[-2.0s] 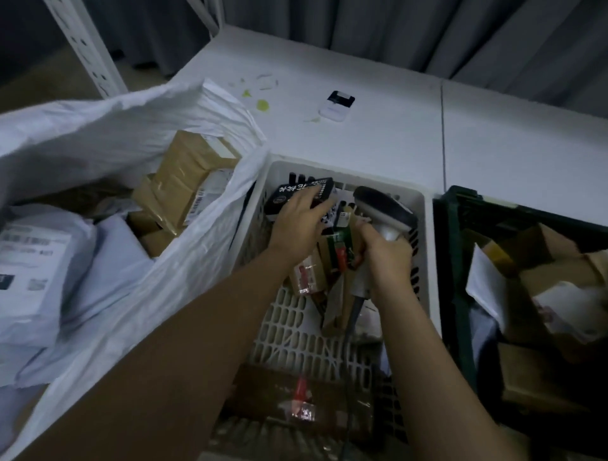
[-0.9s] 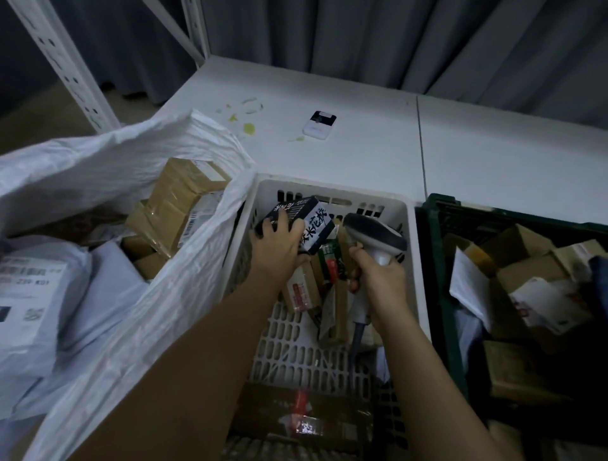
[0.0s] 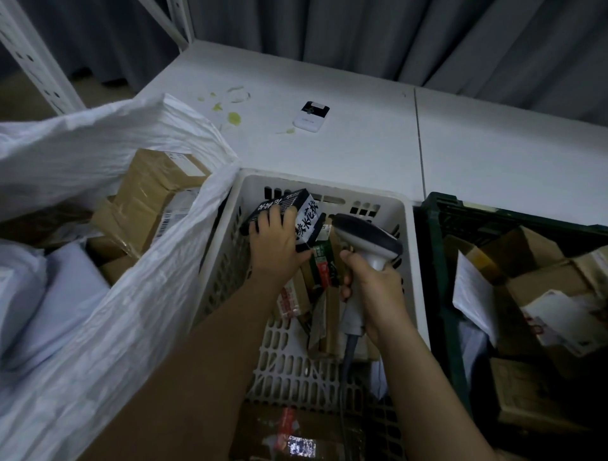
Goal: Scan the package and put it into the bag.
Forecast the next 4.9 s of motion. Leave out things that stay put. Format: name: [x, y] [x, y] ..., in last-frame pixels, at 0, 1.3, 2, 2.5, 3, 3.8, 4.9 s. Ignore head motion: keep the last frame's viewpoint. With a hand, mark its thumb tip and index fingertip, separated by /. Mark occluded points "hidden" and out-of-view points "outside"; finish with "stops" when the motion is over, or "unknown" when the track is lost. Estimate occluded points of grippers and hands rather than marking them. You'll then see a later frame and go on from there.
handheld barcode scanner: [366, 247] hidden hidden hidden hidden hidden [252, 432]
black box with white lettering: [288, 215] outside outside outside outside outside outside

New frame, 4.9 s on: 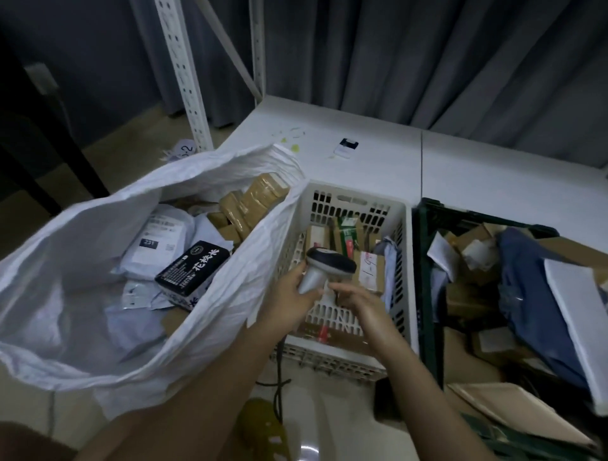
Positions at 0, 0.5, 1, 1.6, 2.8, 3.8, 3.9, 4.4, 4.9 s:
handheld barcode scanner: [326, 266] [303, 251] [288, 251] [249, 290] [287, 279] [286, 289] [279, 285] [105, 214] [140, 203]
brown box with white labels: [369, 271] [366, 267] [346, 283] [335, 293] [359, 253] [347, 244] [343, 241] [252, 190] [187, 198]
left hand: [324, 288]/[320, 259] [301, 273]/[299, 261] [289, 275]/[285, 258] [251, 326]/[249, 302] [291, 307]/[278, 266] [287, 318]/[272, 270] [280, 314]/[266, 269] [120, 240]/[85, 207] [148, 225]/[124, 196]
right hand: [347, 291]/[329, 284] [344, 273]/[382, 266] [348, 319]/[374, 270] [356, 292]/[369, 262] [380, 249]/[391, 230] [366, 242]/[380, 219] [361, 241]/[376, 216] [218, 179]/[272, 179] [228, 233]/[222, 228]

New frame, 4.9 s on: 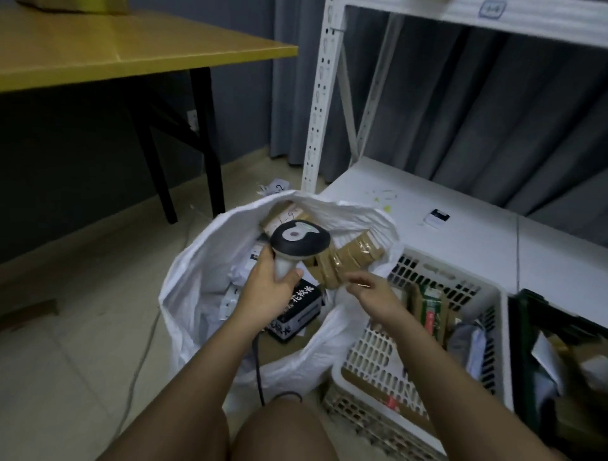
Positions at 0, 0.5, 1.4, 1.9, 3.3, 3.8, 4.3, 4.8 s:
handheld barcode scanner: [297, 244] [413, 284] [416, 279] [399, 274] [394, 362] [402, 373] [385, 346] [263, 253]
brown box with green tape: [429, 311] [429, 311] [428, 310] [431, 313] [424, 357] [419, 357] [414, 334] [321, 250]
left hand: [301, 264]/[285, 235] [415, 309]/[396, 267] [419, 291]/[413, 274] [409, 291]/[392, 271] [400, 389]/[385, 345] [407, 404]/[392, 352] [392, 376]/[373, 330] [274, 280]/[245, 243]
right hand: [349, 284]/[341, 276] [464, 366]/[458, 350] [417, 296]/[440, 291] [461, 323]/[472, 319] [468, 362]/[471, 338] [463, 367]/[466, 340] [458, 343]/[467, 319] [334, 280]/[351, 265]

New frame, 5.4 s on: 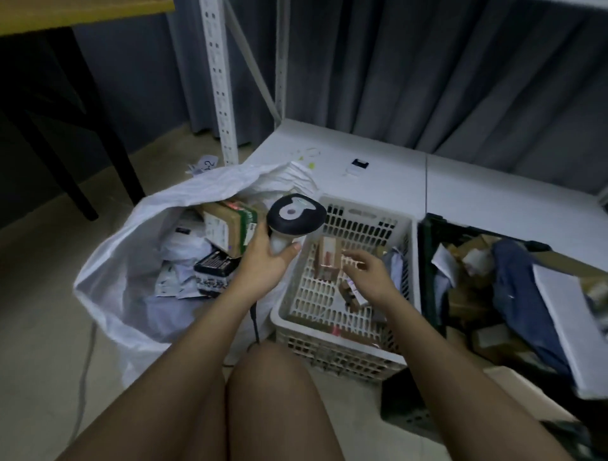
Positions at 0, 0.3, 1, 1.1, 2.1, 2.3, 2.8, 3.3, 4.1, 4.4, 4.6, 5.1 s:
handheld barcode scanner: [294, 221] [325, 217] [307, 209] [308, 206] [267, 269] [283, 270] [308, 277] [303, 277] [291, 271] [294, 277] [290, 275] [298, 274]
brown box with red and white tape: [329, 257] [329, 257] [324, 253] [328, 248] [329, 320] [336, 320] [341, 313] [333, 312] [353, 316] [333, 311] [331, 302] [334, 305]
left hand: [301, 240]/[281, 210] [329, 232]/[319, 213] [313, 220]/[305, 211] [313, 219]/[306, 207] [279, 288]/[253, 265] [293, 290]/[273, 268] [318, 296]/[301, 274] [314, 296]/[295, 273] [305, 287]/[284, 270] [306, 294]/[286, 274] [303, 292]/[283, 272] [309, 292]/[290, 271]
right hand: [345, 263]/[342, 253] [349, 266]/[351, 262] [314, 255]/[335, 252] [322, 253]/[343, 250] [341, 347]/[344, 306] [334, 352]/[347, 320] [349, 313]/[385, 304] [351, 321]/[367, 304] [347, 297]/[347, 277] [330, 280]/[341, 275] [325, 298]/[348, 258] [336, 311]/[345, 281]

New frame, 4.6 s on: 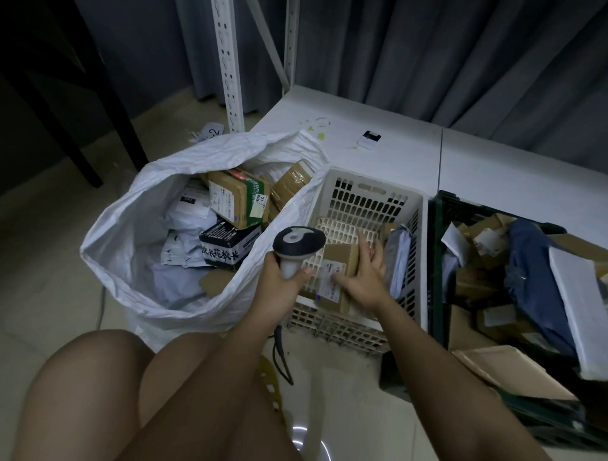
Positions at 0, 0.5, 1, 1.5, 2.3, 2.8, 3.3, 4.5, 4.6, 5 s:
handheld barcode scanner: [297, 247] [306, 247] [305, 251] [306, 254] [323, 273] [291, 240] [166, 194] [334, 216] [332, 218] [324, 214]
brown box with red and white tape: [337, 277] [340, 279] [339, 292] [347, 279] [352, 261] [336, 239] hidden [165, 276] stops
grey plastic mailer: [397, 259] [397, 259] [397, 259] [397, 259] [397, 259] [397, 259] [397, 259] [396, 249] [395, 249] [381, 246]
left hand: [309, 265]/[289, 245] [316, 265]/[297, 243] [313, 270]/[295, 248] [315, 273]/[297, 250] [326, 293]/[311, 255] [297, 262]/[278, 231] [180, 217]/[151, 187] [337, 229]/[330, 213] [335, 231]/[327, 214] [329, 227]/[320, 211]
right hand: [331, 272]/[356, 233] [342, 285]/[353, 256] [349, 297]/[353, 273] [376, 282]/[372, 273] [383, 263]/[380, 253] [367, 243]/[366, 229] [235, 246]/[228, 227] [377, 280]/[390, 265] [375, 279]/[391, 266] [374, 271]/[390, 269]

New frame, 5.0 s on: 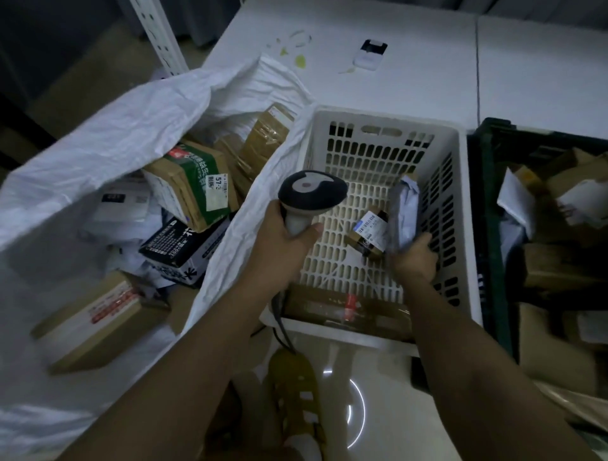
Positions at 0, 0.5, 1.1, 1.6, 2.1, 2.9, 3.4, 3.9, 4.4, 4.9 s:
handheld barcode scanner: [311, 198] [300, 235] [306, 329] [313, 325] [329, 343] [290, 319] outside [204, 220] [295, 231] [296, 235]
grey plastic mailer: [403, 217] [371, 324] [380, 360] [368, 350] [401, 310] [393, 289] [172, 239] [149, 241] stops
left hand: [321, 220]/[304, 193] [317, 264]/[289, 227] [324, 368]/[295, 316] [326, 363]/[300, 313] [341, 383]/[313, 308] [309, 360]/[270, 293] outside [221, 262]/[177, 204] [302, 258]/[282, 223] [304, 258]/[285, 224]
right hand: [394, 251]/[417, 245] [407, 333]/[418, 293] [394, 393]/[427, 373] [405, 353]/[402, 351] [425, 334]/[426, 320] [423, 330]/[426, 317] [162, 278]/[196, 257] [334, 283]/[322, 281] [347, 308]/[351, 285] [348, 306]/[339, 285]

